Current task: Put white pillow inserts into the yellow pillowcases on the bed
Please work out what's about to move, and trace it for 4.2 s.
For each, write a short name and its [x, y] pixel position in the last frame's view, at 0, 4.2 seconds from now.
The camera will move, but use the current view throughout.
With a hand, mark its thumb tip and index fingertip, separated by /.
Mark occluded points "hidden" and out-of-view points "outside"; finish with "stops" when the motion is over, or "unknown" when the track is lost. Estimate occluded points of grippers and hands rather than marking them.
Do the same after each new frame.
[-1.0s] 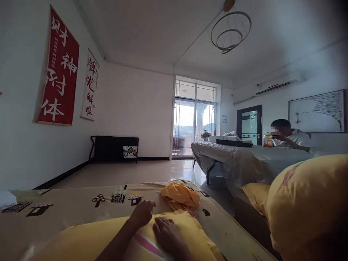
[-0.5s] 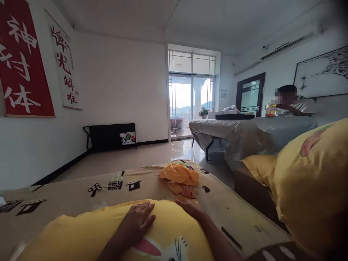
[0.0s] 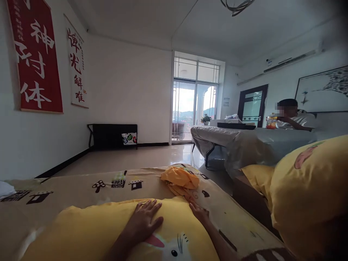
yellow pillow with bunny print: [133, 233] [119, 231]
left hand: [162, 219]/[162, 205] [115, 234]/[123, 214]
right hand: [191, 203]/[187, 198] [140, 224]/[138, 211]

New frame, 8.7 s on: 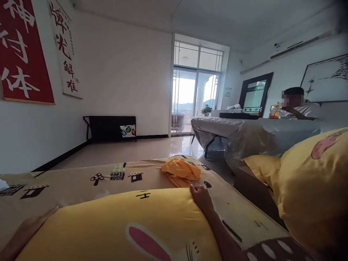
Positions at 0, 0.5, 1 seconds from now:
yellow pillow with bunny print: [130, 228] [125, 226] [139, 231]
right hand: [191, 185]/[191, 196] [198, 196]/[194, 198] [176, 220]/[174, 204]

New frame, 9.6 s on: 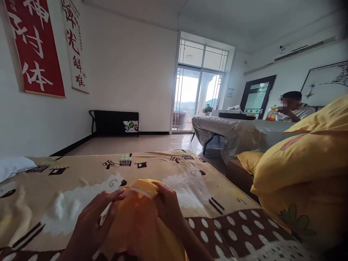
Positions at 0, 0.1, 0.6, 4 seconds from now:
orange-yellow pillowcase: [142, 221] [145, 220] [151, 214] [129, 226]
left hand: [117, 203]/[122, 191] [117, 193]/[118, 184] [135, 216]/[134, 215] [117, 201]/[118, 183]
right hand: [156, 196]/[148, 195] [163, 190]/[155, 187] [173, 185]/[166, 183] [149, 195]/[150, 199]

